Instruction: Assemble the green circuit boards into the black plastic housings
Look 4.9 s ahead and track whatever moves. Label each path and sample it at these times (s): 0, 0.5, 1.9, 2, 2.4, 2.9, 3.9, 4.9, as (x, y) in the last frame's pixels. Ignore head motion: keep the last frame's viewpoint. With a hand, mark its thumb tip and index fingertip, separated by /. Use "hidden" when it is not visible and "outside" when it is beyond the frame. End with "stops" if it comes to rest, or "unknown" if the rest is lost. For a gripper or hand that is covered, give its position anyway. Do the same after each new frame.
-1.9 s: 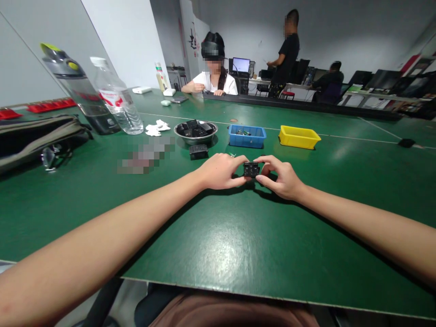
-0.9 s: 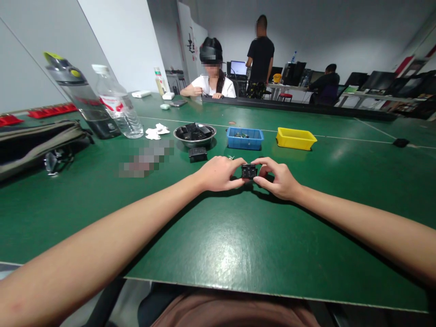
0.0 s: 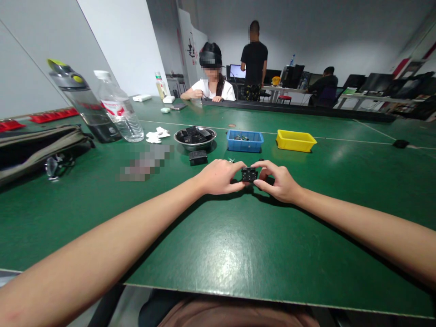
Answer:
black plastic socket block: (249, 175) (250, 175) (265, 178) (265, 180) (260, 179) (261, 179) (248, 172) (246, 174)
left hand: (248, 183)/(244, 174) (248, 183)/(245, 173) (245, 180)/(246, 177) (237, 181)/(238, 172) (225, 185)/(219, 170) (222, 179)/(221, 174) (247, 181)/(241, 172) (244, 182)/(239, 175)
right hand: (254, 183)/(251, 170) (280, 165)/(281, 173) (226, 203)/(218, 189) (216, 203)/(210, 186) (211, 199)/(199, 186) (210, 198)/(203, 188) (250, 181)/(248, 167) (256, 174)/(251, 172)

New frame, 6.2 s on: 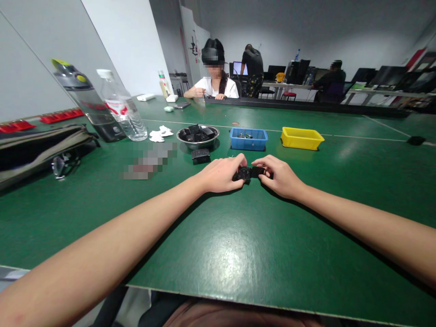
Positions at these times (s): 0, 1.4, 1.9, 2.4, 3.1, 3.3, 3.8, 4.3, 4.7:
black plastic socket block: (244, 174) (253, 169) (252, 170) (253, 170) (249, 171) (250, 171) (250, 172) (248, 177) (249, 171)
thin black rectangular plastic frame: (258, 171) hidden hidden hidden hidden hidden hidden (270, 161) (267, 163)
left hand: (242, 180)/(244, 168) (250, 178)/(248, 170) (252, 179)/(248, 170) (231, 171)/(241, 162) (238, 172)/(249, 165) (246, 175)/(252, 166) (245, 177)/(252, 165) (255, 190)/(257, 170) (253, 182)/(254, 168)
right hand: (263, 176)/(251, 168) (255, 177)/(251, 165) (256, 178)/(252, 166) (256, 178)/(252, 165) (254, 178)/(250, 167) (254, 179)/(249, 167) (254, 180)/(249, 166) (253, 185)/(247, 174) (260, 175)/(252, 167)

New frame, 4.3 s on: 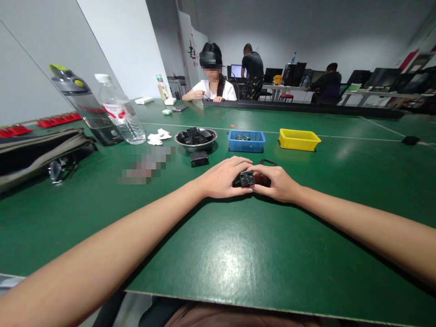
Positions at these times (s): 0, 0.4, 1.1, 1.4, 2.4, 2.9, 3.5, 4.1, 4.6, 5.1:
thin black rectangular plastic frame: (268, 163) (265, 165) stops
left hand: (253, 192)/(255, 172) (251, 184)/(252, 170) (250, 181)/(251, 168) (250, 182)/(251, 169) (251, 182)/(252, 166) (251, 182)/(253, 166) (252, 183)/(252, 167) (251, 182)/(259, 160) (251, 180)/(255, 164) (251, 181)/(253, 167)
right hand: (252, 187)/(245, 176) (258, 177)/(250, 169) (261, 168)/(256, 166) (262, 166)/(256, 163) (260, 172)/(255, 165) (260, 172)/(256, 163) (261, 172)/(256, 164) (261, 172)/(256, 166) (261, 172)/(256, 165) (261, 173)/(254, 163)

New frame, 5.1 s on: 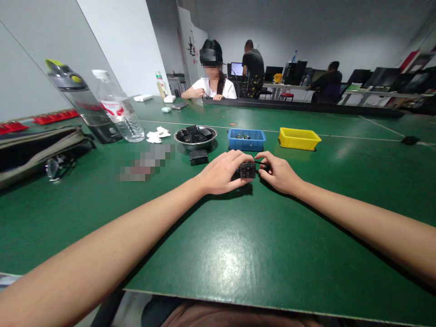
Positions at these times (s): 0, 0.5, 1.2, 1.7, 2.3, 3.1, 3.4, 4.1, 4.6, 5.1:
right hand: (261, 171)/(254, 161) (261, 172)/(254, 159) (261, 172)/(254, 158) (262, 167)/(257, 157) (255, 180)/(253, 166) stops

